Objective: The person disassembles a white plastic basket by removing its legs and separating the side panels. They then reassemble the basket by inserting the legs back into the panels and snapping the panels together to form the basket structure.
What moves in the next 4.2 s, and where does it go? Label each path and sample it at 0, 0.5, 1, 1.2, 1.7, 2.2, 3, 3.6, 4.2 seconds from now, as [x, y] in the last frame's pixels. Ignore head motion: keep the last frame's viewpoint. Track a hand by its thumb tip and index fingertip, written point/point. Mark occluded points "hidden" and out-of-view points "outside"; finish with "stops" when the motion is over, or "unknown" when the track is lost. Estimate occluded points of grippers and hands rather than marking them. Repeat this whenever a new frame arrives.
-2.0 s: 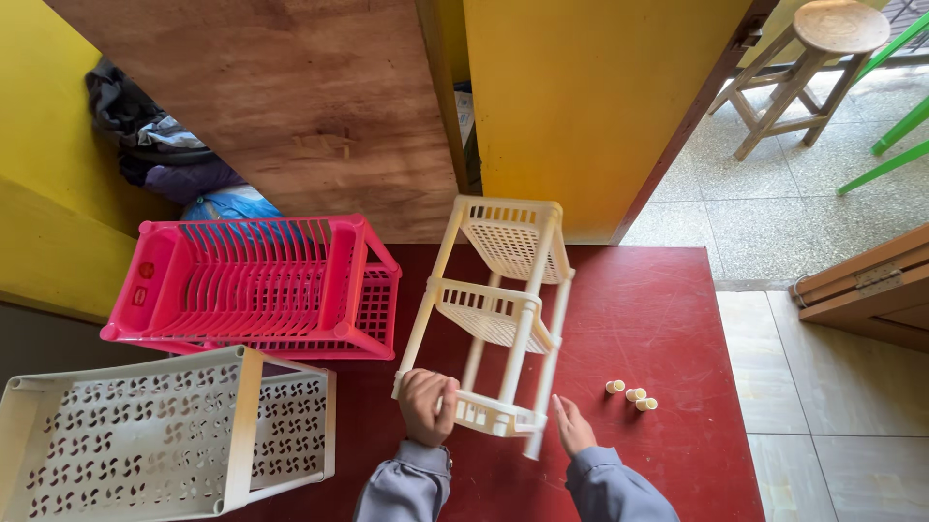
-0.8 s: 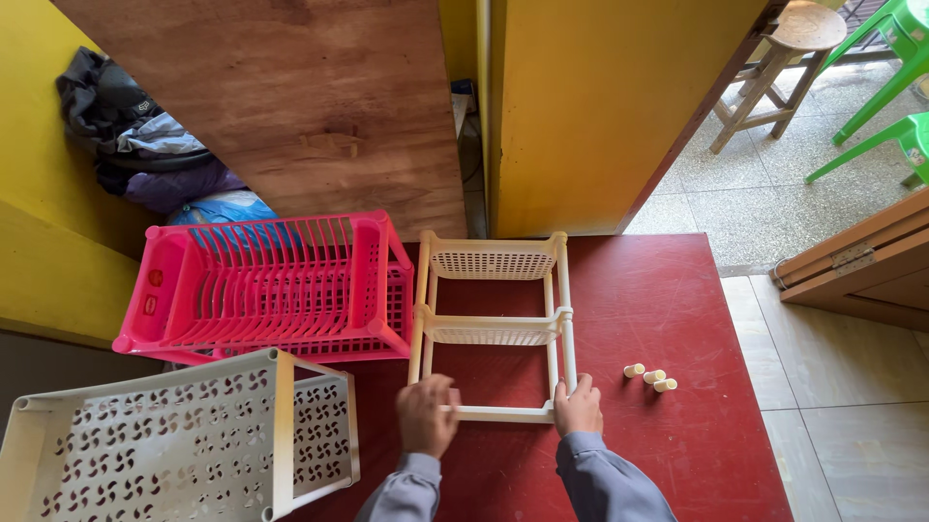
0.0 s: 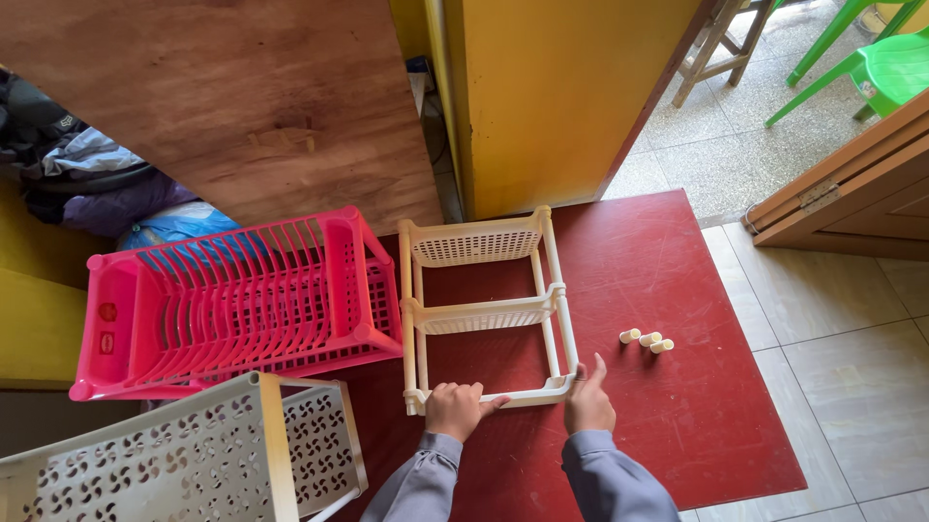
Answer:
short white plastic leg: hidden [579, 387] [578, 394] [580, 399] [581, 396] [582, 399] [582, 403] [606, 438] [644, 405]
right hand: [580, 364]/[600, 352] [582, 368]/[594, 372] [591, 385]/[575, 410] [593, 380]/[573, 410] [592, 385]/[579, 405] [600, 386]/[575, 411] [594, 388]/[577, 415] [607, 423]/[606, 437] [630, 397]/[645, 385]

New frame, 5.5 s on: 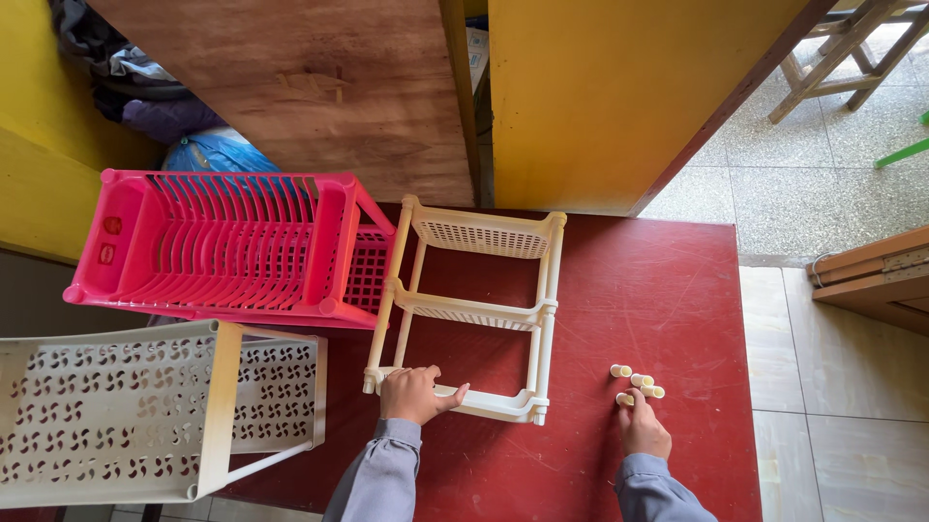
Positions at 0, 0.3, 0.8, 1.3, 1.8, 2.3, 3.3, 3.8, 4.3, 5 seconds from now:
white plastic tiered rack: [467, 312] [468, 311] [467, 314] [460, 316] [477, 312] [472, 333] [486, 340] [465, 347] [473, 343] [468, 335]
white perforated plastic tray: [483, 233] [484, 231] [481, 233] [472, 238] [496, 224] [495, 260] [495, 327] [471, 336] [477, 330] [471, 322]
left hand: [467, 389]/[432, 381] [466, 388]/[432, 381] [466, 388]/[438, 362] [391, 360]/[382, 344] [392, 363]/[393, 346] [404, 372]/[402, 358] [410, 362]/[404, 346] [415, 400]/[381, 395] [492, 374]/[515, 349] [501, 369]/[515, 340]
right hand: [621, 395]/[631, 384] [619, 395]/[633, 385] [602, 401]/[626, 395] [533, 382]/[538, 358] [543, 400]/[557, 372] [528, 408]/[542, 387] [536, 392]/[556, 382] [483, 433]/[506, 430] [477, 390]/[494, 362] [540, 385]/[556, 358]

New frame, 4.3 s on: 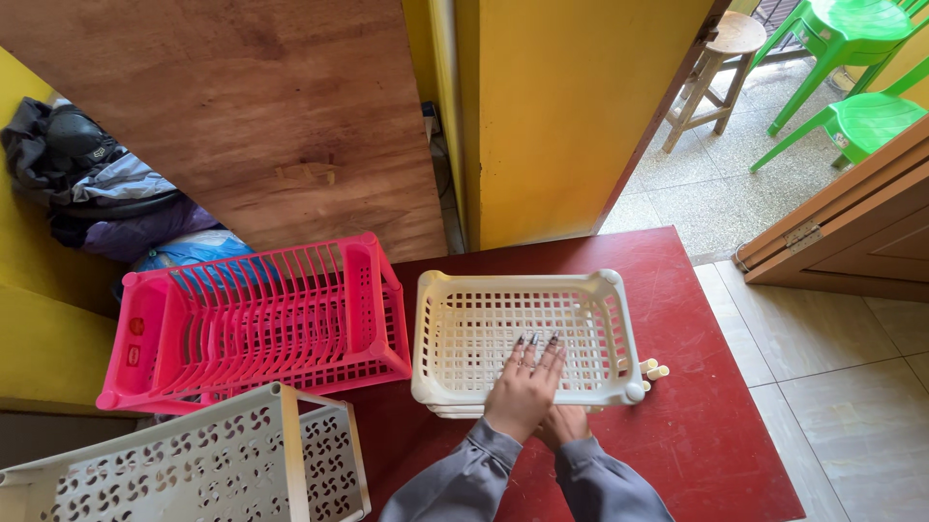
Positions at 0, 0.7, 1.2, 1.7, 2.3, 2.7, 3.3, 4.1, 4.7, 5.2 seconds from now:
white plastic tiered rack: [523, 354] [515, 349] [518, 344] [504, 338] [499, 327] [484, 335] [499, 325] [498, 325] [505, 326] [495, 339]
white perforated plastic tray: [524, 341] [516, 336] [519, 331] [509, 319] [500, 312] [480, 324] [503, 316] [502, 312] [507, 315] [491, 326]
left hand: [547, 377]/[562, 348] [553, 371]/[558, 342] [556, 363]/[564, 339] [543, 354]/[558, 331] [507, 348]/[534, 336] [423, 349]/[462, 337] [552, 387]/[563, 360] [537, 385]/[553, 369] [509, 382]/[526, 367] [420, 399]/[450, 367]
right hand: [524, 408]/[534, 377] [580, 386]/[584, 360] [596, 374]/[599, 364] [574, 378]/[572, 387] [533, 433]/[538, 401] [573, 384]/[590, 339] [552, 415]/[542, 377] [541, 393]/[535, 384] [514, 416]/[513, 402] [525, 427]/[498, 398]

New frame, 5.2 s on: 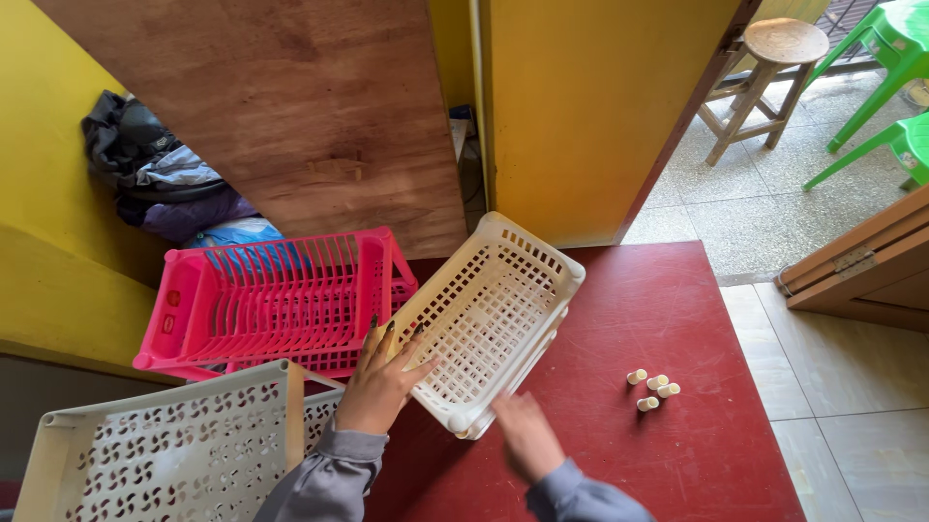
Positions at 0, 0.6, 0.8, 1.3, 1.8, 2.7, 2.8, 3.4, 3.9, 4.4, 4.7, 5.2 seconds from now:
white plastic tiered rack: [486, 336] [498, 337] [510, 344] [518, 353] [516, 353] [520, 346] [520, 347] [518, 340] [510, 343] stops
white perforated plastic tray: [483, 323] [498, 322] [513, 327] [519, 340] [515, 340] [505, 340] [504, 339] [510, 331] [501, 334] [496, 346] [503, 348] [501, 340]
left hand: [409, 387]/[440, 359] [414, 371]/[434, 365] [413, 337]/[427, 332] [495, 370]/[513, 341] [569, 387]/[571, 375] [581, 384]/[592, 355] [579, 381]/[590, 353] [581, 388]/[594, 363] [580, 384]/[591, 363] [531, 417]/[560, 399] [554, 433]/[587, 383] [590, 401]/[581, 403]
right hand: [515, 426]/[491, 396] [529, 396]/[525, 378] [521, 414]/[514, 390] [570, 413]/[585, 419] [601, 385]/[615, 367] [578, 394]/[577, 393] [577, 393]/[577, 395] [571, 396]/[569, 399] [565, 405]/[567, 408] [586, 390]/[597, 366] [576, 363]/[577, 341] [571, 374]/[568, 363]

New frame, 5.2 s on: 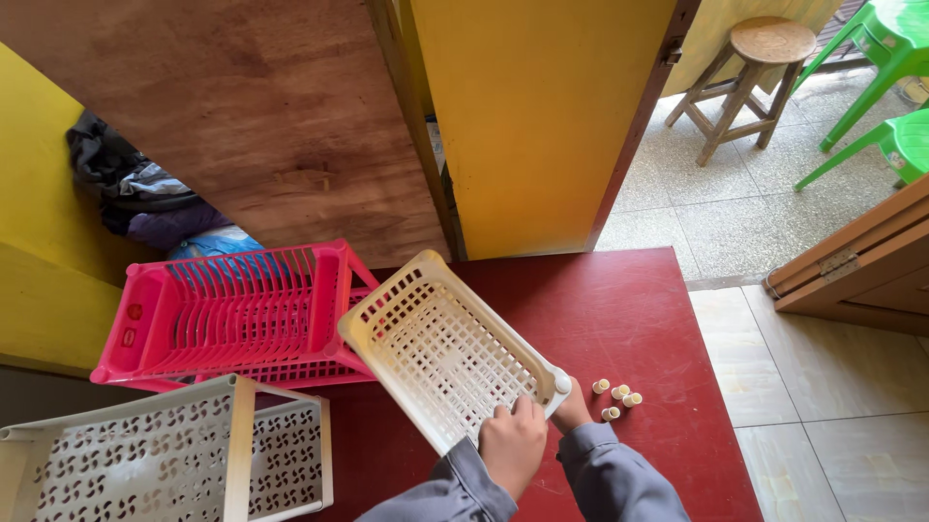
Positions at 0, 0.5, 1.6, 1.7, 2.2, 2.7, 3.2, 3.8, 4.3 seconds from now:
white plastic tiered rack: [456, 362] [473, 336] [476, 343] [476, 341] [451, 344] [466, 335] [455, 317] stops
white perforated plastic tray: [453, 355] [473, 324] [470, 311] [467, 308] [532, 320] [621, 309] [600, 334] [608, 324] [602, 321]
long white plastic post: hidden hidden hidden hidden hidden [528, 263] [524, 264] [526, 278] [525, 282]
left hand: [538, 421]/[529, 422] [513, 410]/[505, 409] [471, 395]/[466, 394] [471, 404]/[465, 403] [538, 430]/[529, 425] [484, 413]/[489, 387] [433, 374]/[432, 360] [409, 392]/[398, 385] [416, 406]/[414, 388]
right hand: [532, 389]/[531, 377] [536, 385]/[529, 384] [488, 419]/[504, 397] [493, 429]/[495, 395] [579, 341]/[580, 319] [660, 331]/[688, 316] [613, 358]/[646, 357] [618, 345]/[636, 349] [613, 344]/[637, 338]

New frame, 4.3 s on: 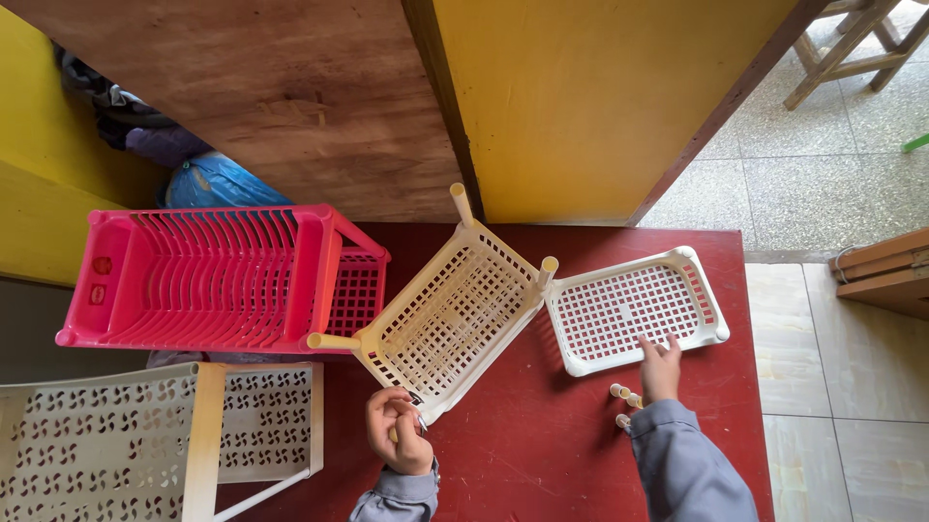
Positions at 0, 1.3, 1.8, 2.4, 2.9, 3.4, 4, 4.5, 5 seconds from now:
white plastic tiered rack: [450, 322] [451, 377] stops
long white plastic post: [544, 276] [560, 436] [560, 437] [553, 428] [554, 445] [561, 438] [566, 449] [546, 462] [560, 449]
left hand: [403, 411]/[402, 392] [441, 419]/[467, 362] [438, 420]/[467, 365] [431, 421]/[466, 366] [430, 420]/[465, 364] [435, 415]/[467, 363] [436, 416]/[467, 363] [427, 419]/[466, 365] [429, 420]/[468, 366]
right hand: [642, 337]/[671, 331] [543, 411]/[539, 430] [542, 411]/[537, 430] [521, 417]/[540, 438] [544, 410]/[531, 434] [529, 415]/[530, 428] [540, 432]/[547, 455] [544, 435]/[525, 452] [528, 444]/[549, 459]

